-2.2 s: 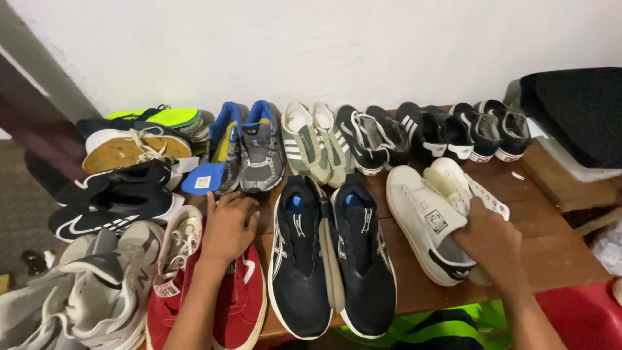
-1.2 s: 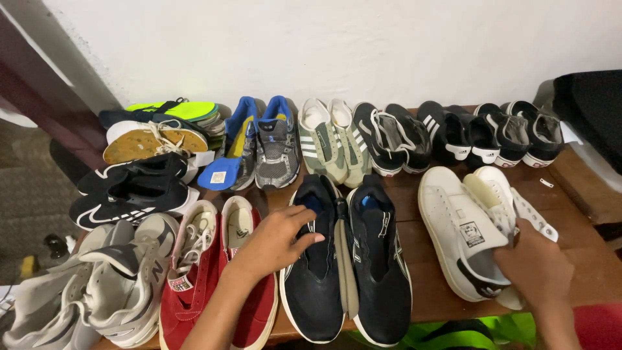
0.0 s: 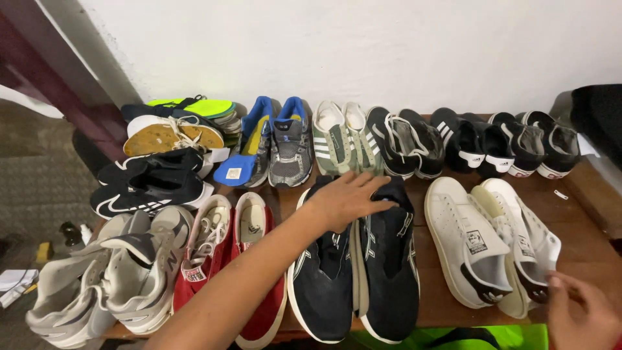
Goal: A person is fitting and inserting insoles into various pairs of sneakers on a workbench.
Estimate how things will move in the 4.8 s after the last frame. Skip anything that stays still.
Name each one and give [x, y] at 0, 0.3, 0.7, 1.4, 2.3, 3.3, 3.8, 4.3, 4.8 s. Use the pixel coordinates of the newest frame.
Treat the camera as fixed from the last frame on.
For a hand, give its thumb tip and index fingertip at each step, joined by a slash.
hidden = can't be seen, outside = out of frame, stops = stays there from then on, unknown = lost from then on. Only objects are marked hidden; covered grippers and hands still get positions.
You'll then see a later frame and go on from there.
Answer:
black Asics sneaker: [321, 264] [324, 261] [356, 281] [393, 266] [391, 265] [400, 259] stops
black Asics sneaker: [388, 262] [390, 261] [418, 246] [323, 239] [325, 263] [349, 271] stops
black Asics insole with grey underside: [355, 264] [360, 264] [395, 264] [366, 223] [363, 261] [363, 261] [363, 251] [380, 218] [376, 210]
black Asics insole with grey underside: [362, 264] [367, 264] [402, 260] [359, 221] [357, 261] [357, 261] [360, 251] [375, 215] [372, 208]
left hand: [340, 218]/[396, 201] [349, 224]/[379, 227] [354, 234]/[377, 219] [359, 268]/[330, 230] [318, 333]/[339, 295] [326, 244]/[344, 233] [340, 228]/[353, 228] [370, 250]/[363, 217] [376, 234]/[368, 225]
right hand: [559, 277]/[556, 273] [527, 270]/[524, 265] [523, 269]/[523, 267] [534, 266]/[538, 259] [416, 286]/[409, 242] [397, 265]/[369, 245] [374, 251]/[345, 222] [389, 222]/[366, 212] [399, 224]/[385, 195]

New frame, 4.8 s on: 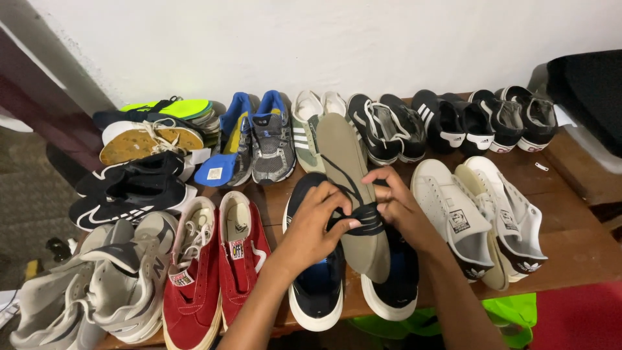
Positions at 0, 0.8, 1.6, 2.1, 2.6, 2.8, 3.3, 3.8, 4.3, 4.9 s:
black Asics insole with grey underside: [356, 199] [357, 203] [350, 241] [339, 218] [304, 205] [275, 167] [242, 179] [222, 179] [213, 186] [295, 207]
black Asics insole with grey underside: [351, 197] [352, 201] [341, 244] [336, 220] [302, 207] [274, 170] [243, 172] [221, 175] [209, 183] [286, 196]
black shoelace: [363, 214] [359, 212] [381, 217] [404, 203] [419, 199] [377, 209] [420, 180] [429, 158] [386, 208] [437, 205]
black shoelace: [366, 226] [354, 221] [346, 226] [340, 230] [311, 210] [292, 165] [263, 177] [241, 179] [239, 173] [321, 190]
left hand: [358, 223]/[349, 214] [294, 197]/[281, 187] [337, 205]/[311, 175] [300, 200]/[313, 173] [284, 184]/[273, 194] [260, 176]/[257, 171] [233, 180]/[224, 189] [214, 179]/[210, 177] [225, 184]/[195, 176] [310, 203]/[297, 196]
right hand: [381, 210]/[365, 183] [376, 206]/[374, 204] [355, 212]/[344, 220] [387, 189]/[374, 194] [415, 183]/[397, 184] [381, 228]/[380, 205] [524, 155]/[511, 175] [585, 176]/[574, 171] [453, 194]/[457, 190] [313, 221]/[331, 210]

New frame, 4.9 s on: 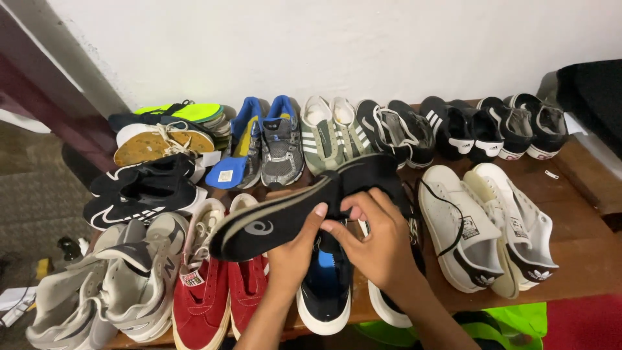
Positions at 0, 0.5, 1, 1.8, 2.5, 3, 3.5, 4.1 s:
black Asics sneaker: [326, 266] [326, 266] [326, 266] [326, 266] [326, 266] [326, 266] [326, 266] [338, 254]
black Asics insole with grey underside: [306, 209] [254, 195] [210, 202] [332, 244] [277, 234] [281, 220] [290, 230] [290, 230]
black Asics insole with grey underside: [299, 197] [254, 179] [211, 199] [342, 245] [354, 222] [385, 220] [378, 210] [389, 262]
black shoelace: [333, 192] [388, 199] [509, 145] [479, 175] stops
left hand: [321, 205]/[309, 198] [263, 201]/[247, 191] [202, 196]/[185, 171] [358, 257]/[340, 209] [312, 255]/[277, 224] [258, 248]/[272, 230] [321, 266]/[326, 240] [351, 229]/[351, 228]
right hand: [324, 223]/[342, 213] [424, 183]/[429, 170] [534, 150]/[543, 148] [347, 270]/[330, 195] [404, 279]/[385, 251] [387, 276]/[394, 250] [381, 239]/[401, 242] [378, 263]/[362, 220]

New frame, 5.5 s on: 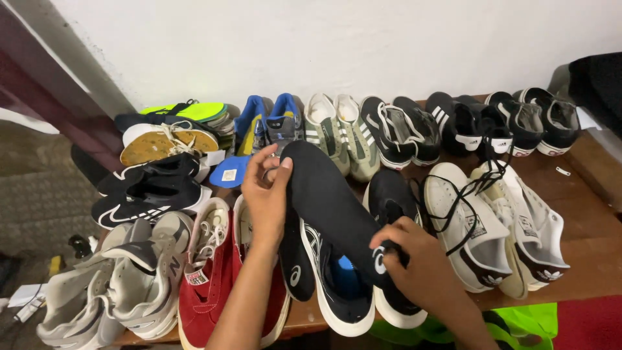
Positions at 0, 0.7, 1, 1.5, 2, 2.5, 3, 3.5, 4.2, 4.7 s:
black Asics insole with grey underside: [335, 214] [373, 212] [396, 212] [366, 224] [348, 237] [344, 244] [346, 247] [345, 245] [345, 251] [342, 254]
left hand: [287, 163]/[278, 149] [266, 187]/[269, 203] unknown
right hand: [389, 250]/[374, 248] [424, 265]/[415, 267] [443, 257]/[431, 259] [396, 264]/[386, 267] [374, 189]/[375, 187] [379, 168]/[369, 177] [367, 166]/[365, 172] [366, 160]/[363, 177] [329, 185]/[328, 170] [335, 175]/[334, 174]

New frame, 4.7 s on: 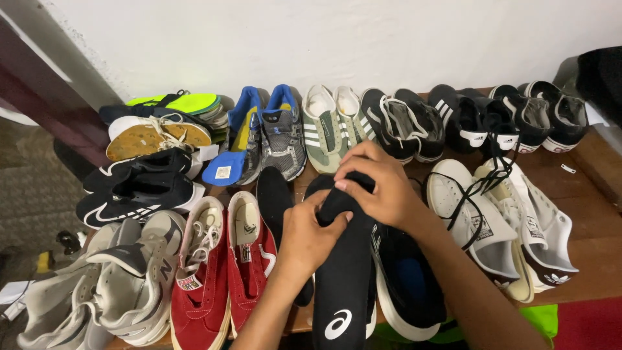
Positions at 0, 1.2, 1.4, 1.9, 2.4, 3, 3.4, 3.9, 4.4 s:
black Asics insole with grey underside: [345, 262] [350, 256] [347, 249] [351, 244] [317, 194] [318, 189] [316, 189] [320, 183] [339, 157]
left hand: [347, 214]/[341, 195] [320, 203]/[334, 189] [309, 196]/[323, 181] [312, 189]/[322, 172] [279, 174]/[259, 147] [280, 174]/[269, 152] [260, 179]/[242, 154] [291, 182]/[244, 160] [337, 205]/[319, 189]
right hand: [338, 178]/[337, 176] [358, 193]/[357, 197] [353, 203]/[350, 203] [359, 191]/[359, 200] [323, 242]/[327, 230] [341, 237]/[342, 243] [371, 190]/[369, 201] [363, 203]/[366, 207] [362, 204]/[364, 205]

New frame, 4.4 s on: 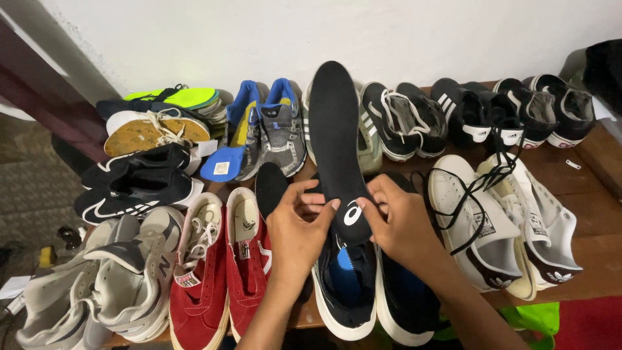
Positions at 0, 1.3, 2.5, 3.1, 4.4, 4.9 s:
black Asics insole with grey underside: [338, 154] [343, 165] [347, 169] [335, 183] [331, 162] [332, 169]
left hand: [336, 203]/[318, 186] [315, 200]/[315, 206] [303, 173]/[313, 184] [317, 145]/[289, 114] [324, 152]/[313, 136] [309, 153]/[304, 147]
right hand: [362, 202]/[363, 203] [366, 209]/[368, 214] [372, 204]/[370, 208] [350, 188]/[356, 177] [337, 185]/[323, 165] [345, 184]/[350, 178]

